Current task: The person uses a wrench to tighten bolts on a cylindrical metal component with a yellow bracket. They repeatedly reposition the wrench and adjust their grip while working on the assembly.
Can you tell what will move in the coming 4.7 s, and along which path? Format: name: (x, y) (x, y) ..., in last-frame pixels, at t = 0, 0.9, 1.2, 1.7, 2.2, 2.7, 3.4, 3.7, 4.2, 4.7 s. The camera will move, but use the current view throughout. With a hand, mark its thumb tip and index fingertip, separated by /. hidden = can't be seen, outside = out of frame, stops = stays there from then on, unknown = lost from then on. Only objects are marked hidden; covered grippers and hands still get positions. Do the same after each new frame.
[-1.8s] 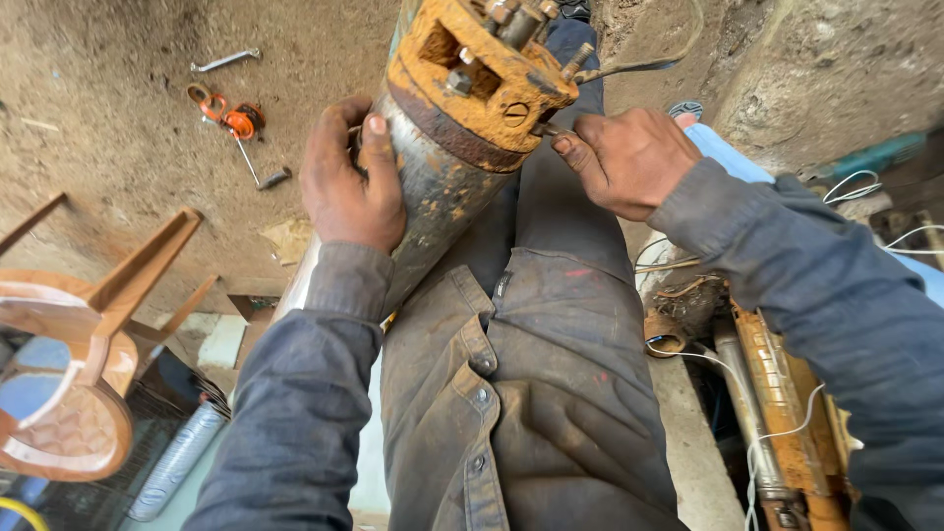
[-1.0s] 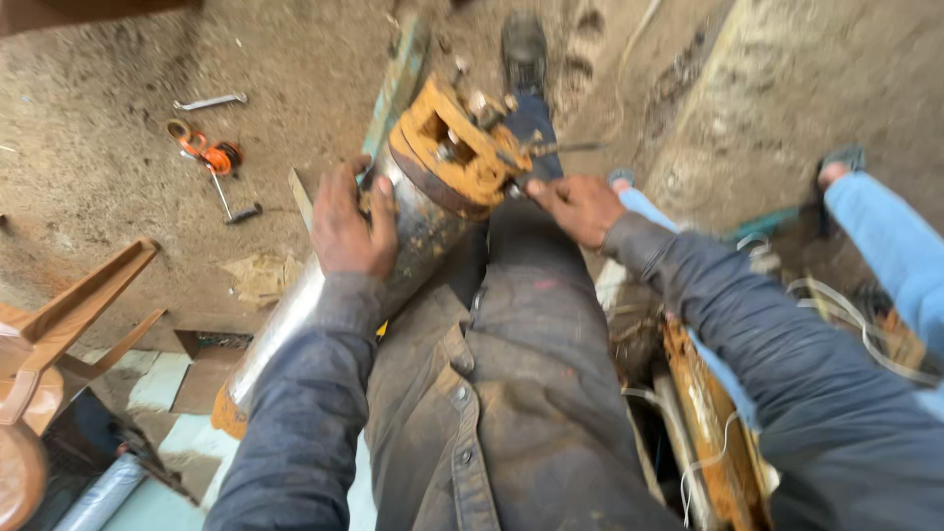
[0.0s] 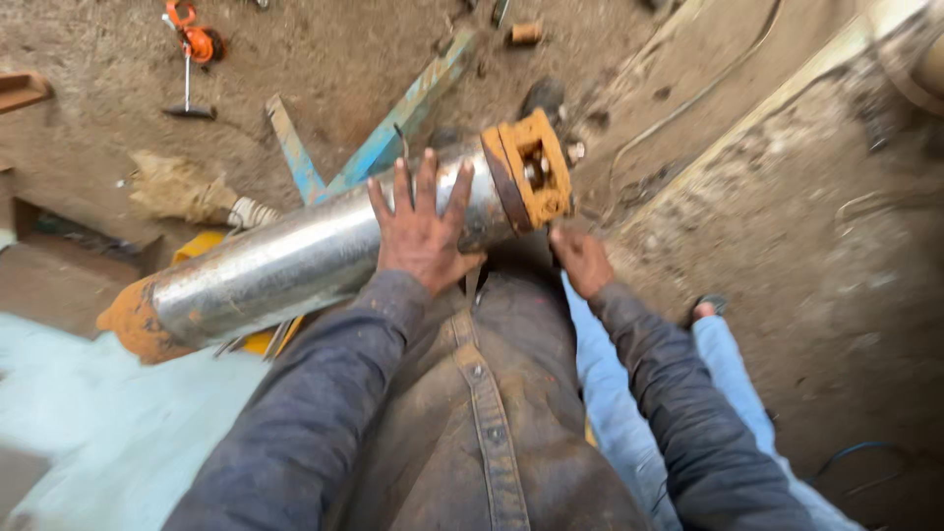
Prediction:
small silver wrench: (552, 229) (584, 234) (560, 226) (557, 219) (589, 228) (562, 223) (554, 236) (579, 232) (540, 222) (547, 225)
left hand: (478, 264)/(468, 166) (490, 254)/(481, 164) (488, 257)/(474, 162) (488, 260)/(476, 160) (501, 248)/(495, 160) (484, 260)/(471, 169) (484, 252)/(470, 163) (487, 246)/(474, 157) (475, 248)/(464, 160) (480, 250)/(468, 158)
right hand: (549, 227)/(554, 255) (590, 237)/(605, 271) (557, 219)/(569, 253) (547, 208)/(552, 232) (592, 235)/(599, 259) (558, 225)/(559, 248) (542, 233)/(554, 277) (568, 238)/(582, 265) (532, 224)/(532, 229) (551, 225)/(561, 264)

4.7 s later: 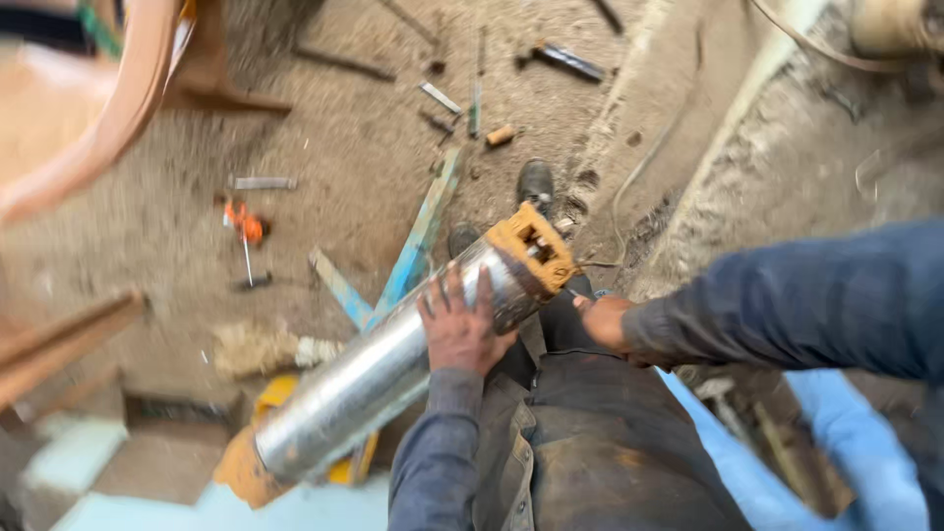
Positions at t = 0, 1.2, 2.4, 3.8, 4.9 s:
small silver wrench: (574, 295) (617, 261) (560, 318) (601, 275) (561, 300)
left hand: (517, 339)/(481, 265) (509, 296)/(496, 236) (508, 337)/(472, 273) (519, 304)/(505, 247) (520, 329)/(477, 272)
right hand: (577, 294)/(601, 327) (629, 273)/(652, 297) (559, 326)/(569, 347) (598, 268)/(616, 298) (553, 304)/(560, 304)

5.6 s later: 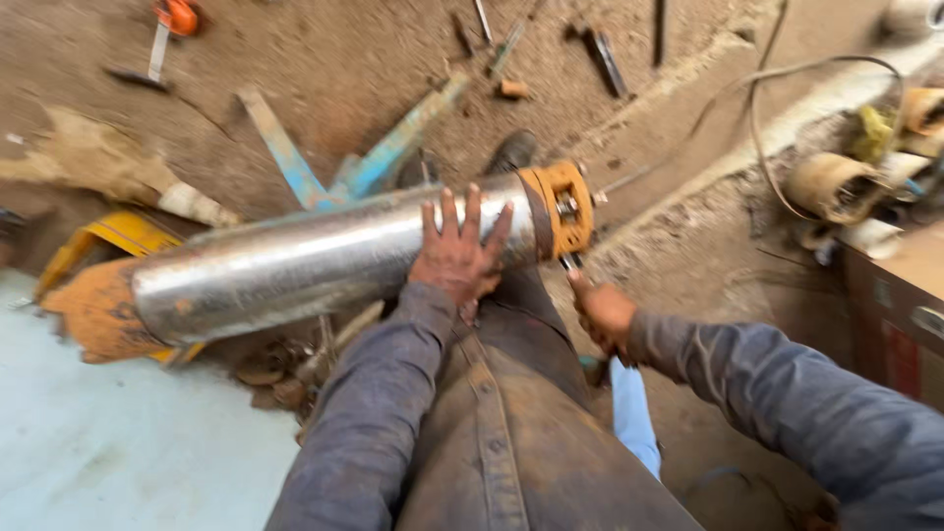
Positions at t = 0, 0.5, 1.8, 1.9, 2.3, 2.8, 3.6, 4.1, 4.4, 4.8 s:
small silver wrench: (571, 265) (533, 273) (561, 274) (559, 273) (545, 276) (600, 353) hidden hidden hidden hidden
large combination wrench: hidden hidden hidden hidden hidden hidden (666, 343) (628, 117) (594, 119) (580, 105)
left hand: (469, 251)/(509, 203) (474, 285)/(482, 203) (491, 260)/(513, 203) (491, 279)/(508, 216) (549, 226)/(542, 198) (517, 202)/(516, 185) (529, 212)/(515, 181) (490, 205)/(481, 176) (500, 204)/(486, 177) (504, 201)/(488, 174)
right hand: (577, 272)/(588, 312) (538, 285)/(541, 316) (562, 280)/(564, 318) (567, 284)/(571, 321) (560, 292)/(556, 324) (600, 367)/(583, 393) (663, 335)/(641, 345) (627, 88)/(607, 137) (567, 86)/(580, 139) (556, 65)/(576, 134)

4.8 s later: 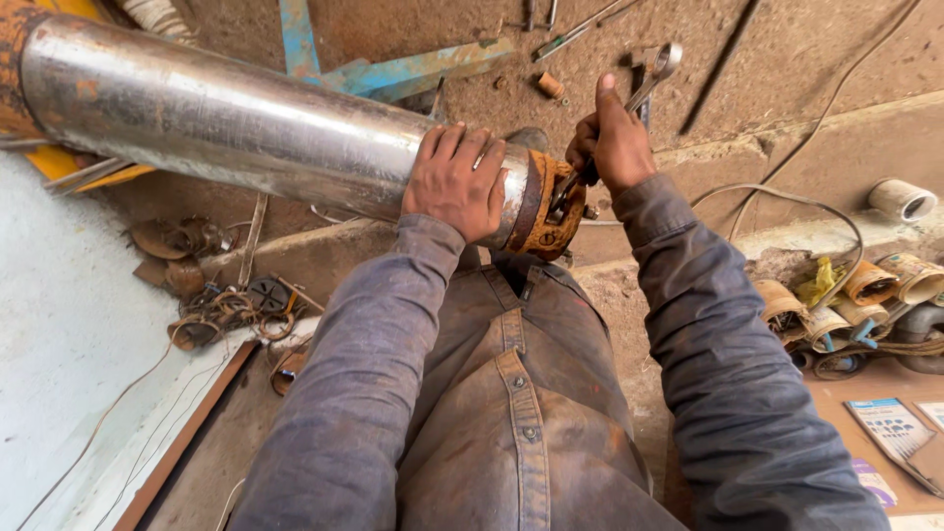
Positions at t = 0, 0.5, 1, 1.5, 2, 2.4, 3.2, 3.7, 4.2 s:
large combination wrench: (617, 121) (613, 243) (679, 328) (622, 390) (605, 395) (610, 387) (627, 382) (601, 393) (606, 391)
small metal bolt: hidden hidden hidden hidden (490, 176) (514, 210) hidden hidden hidden
left hand: (502, 175)/(500, 141) (496, 174)/(497, 140) (535, 214)/(534, 188) (482, 196)/(480, 178) (488, 184)/(486, 165) (509, 211)/(511, 199) (547, 251)/(556, 233) (477, 190)/(489, 159) (482, 191)/(525, 137)
right hand: (614, 70)/(599, 146) (595, 198)/(583, 230) (701, 300)/(641, 310) (650, 369)/(600, 374) (635, 378)/(587, 381) (638, 372)/(589, 373) (653, 363)/(601, 363) (627, 376)/(581, 376) (628, 370)/(584, 371)

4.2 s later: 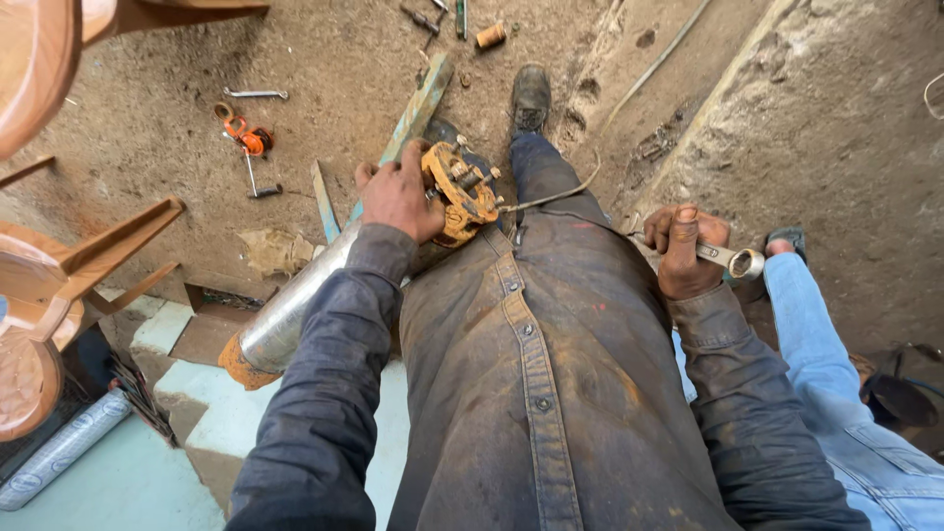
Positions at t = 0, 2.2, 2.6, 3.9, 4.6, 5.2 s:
large combination wrench: (696, 248) hidden hidden (693, 246) (538, 175) (414, 125)
left hand: (435, 202)/(417, 140) (443, 187)/(419, 112) (425, 165)/(423, 113) (432, 195)/(427, 129) (379, 188)/(374, 167) (393, 174)/(398, 171)

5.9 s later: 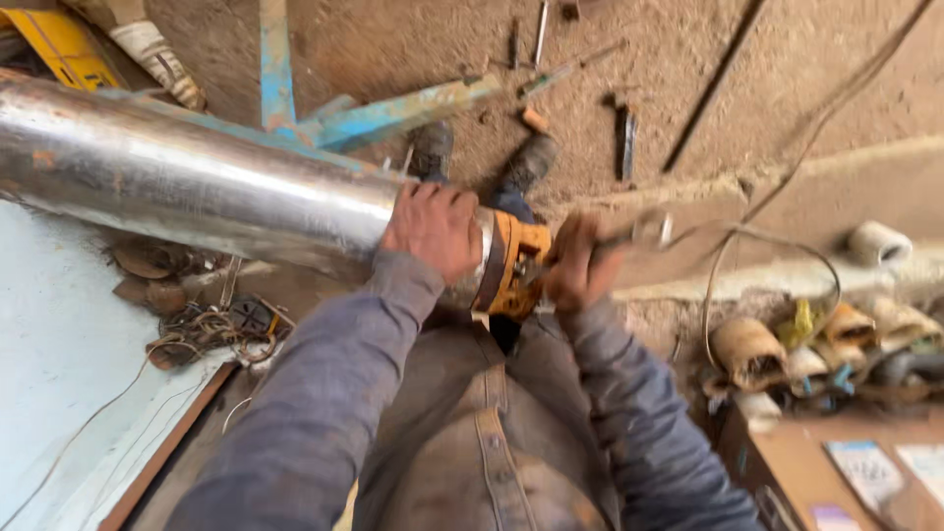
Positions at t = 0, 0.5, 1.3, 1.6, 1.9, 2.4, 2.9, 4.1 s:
large combination wrench: (596, 249) (556, 182) (592, 240) (586, 252) (557, 193) (574, 262) (550, 195) (597, 219)
left hand: (473, 220)/(464, 208) (469, 221)/(461, 210) (483, 217)/(473, 207) (475, 306)/(504, 212) (462, 317)/(498, 228) (463, 317)/(501, 230) (462, 319)/(503, 231) (462, 318)/(496, 238)
right hand: (606, 231)/(577, 255) (543, 140)/(539, 170) (576, 225)/(559, 242) (680, 195)/(631, 218) (593, 77)/(580, 116) (661, 213)/(615, 242) (582, 67)/(568, 104) (687, 127)/(644, 176)

